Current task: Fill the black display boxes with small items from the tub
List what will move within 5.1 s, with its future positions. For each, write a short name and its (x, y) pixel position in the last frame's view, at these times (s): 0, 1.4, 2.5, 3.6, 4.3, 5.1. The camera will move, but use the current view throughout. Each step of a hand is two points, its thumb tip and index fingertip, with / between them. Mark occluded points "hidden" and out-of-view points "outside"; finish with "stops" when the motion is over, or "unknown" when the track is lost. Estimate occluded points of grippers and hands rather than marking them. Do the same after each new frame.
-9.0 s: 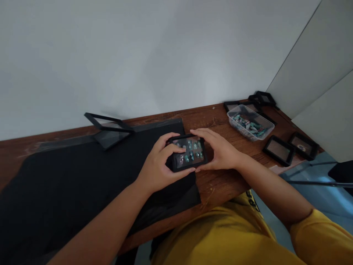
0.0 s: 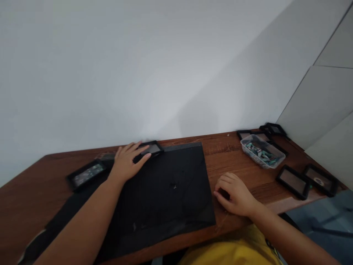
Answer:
empty black hinged display box: (148, 151) (202, 147) (214, 146) (214, 156) (213, 156) (211, 160)
left hand: (148, 150)/(148, 145) (204, 154)/(189, 131) (212, 162)/(205, 148) (196, 158)/(204, 144) (210, 168)/(205, 143) (210, 172)/(207, 150)
right hand: (215, 191)/(217, 195) (216, 155)/(201, 145) (222, 138)/(203, 154) (227, 138)/(202, 160) (227, 138)/(197, 148) (218, 142)/(196, 156)

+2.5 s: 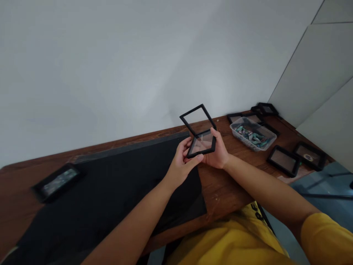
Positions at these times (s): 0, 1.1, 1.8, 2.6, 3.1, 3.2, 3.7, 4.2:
empty black hinged display box: (200, 134) (201, 146) (201, 145) (199, 149) stops
left hand: (199, 153)/(192, 137) (178, 151)/(189, 134) (197, 159)/(190, 132) (199, 162)/(195, 140) (200, 162)/(196, 142) (200, 162)/(196, 142) (201, 162)/(196, 143) (203, 163)/(197, 140)
right hand: (209, 124)/(188, 145) (214, 124)/(187, 152) (215, 124)/(182, 139) (206, 129)/(183, 147) (207, 131)/(183, 147) (207, 132)/(184, 146) (207, 132)/(186, 144) (206, 135)/(188, 145)

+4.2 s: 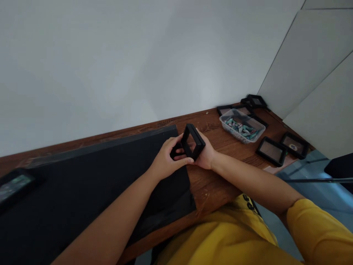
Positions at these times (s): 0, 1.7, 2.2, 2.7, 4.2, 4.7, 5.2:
empty black hinged display box: (189, 144) (184, 145) (185, 145) (183, 145) (175, 138) (168, 143) (169, 141)
left hand: (192, 158)/(186, 134) (186, 149)/(186, 141) (190, 150)/(187, 145) (184, 147)/(187, 145) (158, 135)/(161, 133) (167, 132)/(177, 143) (169, 134)/(170, 138)

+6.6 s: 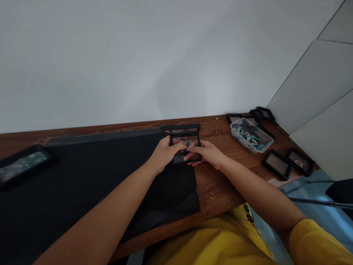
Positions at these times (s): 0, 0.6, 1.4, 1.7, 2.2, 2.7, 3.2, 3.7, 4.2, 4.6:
empty black hinged display box: (184, 144) (185, 142) (188, 139) (194, 142) (203, 150) stops
small decorative item: hidden hidden hidden hidden hidden (248, 128) (232, 127) (191, 144) (197, 148) (199, 147)
left hand: (185, 144)/(185, 142) (180, 149)/(186, 140) (187, 145)/(181, 142) (191, 145)/(185, 141) (192, 147)/(188, 149) (192, 147)/(189, 149) (190, 144)/(189, 148) (194, 147)/(192, 147) (199, 149)/(198, 149) (199, 149)/(198, 149)
right hand: (186, 147)/(188, 150) (190, 149)/(189, 147) (189, 151)/(192, 138) (226, 133)/(223, 127) (249, 146)/(239, 139) (251, 129)/(246, 129) (232, 128)/(229, 129) (193, 146)/(188, 149) (197, 149)/(195, 150) (199, 149)/(197, 146)

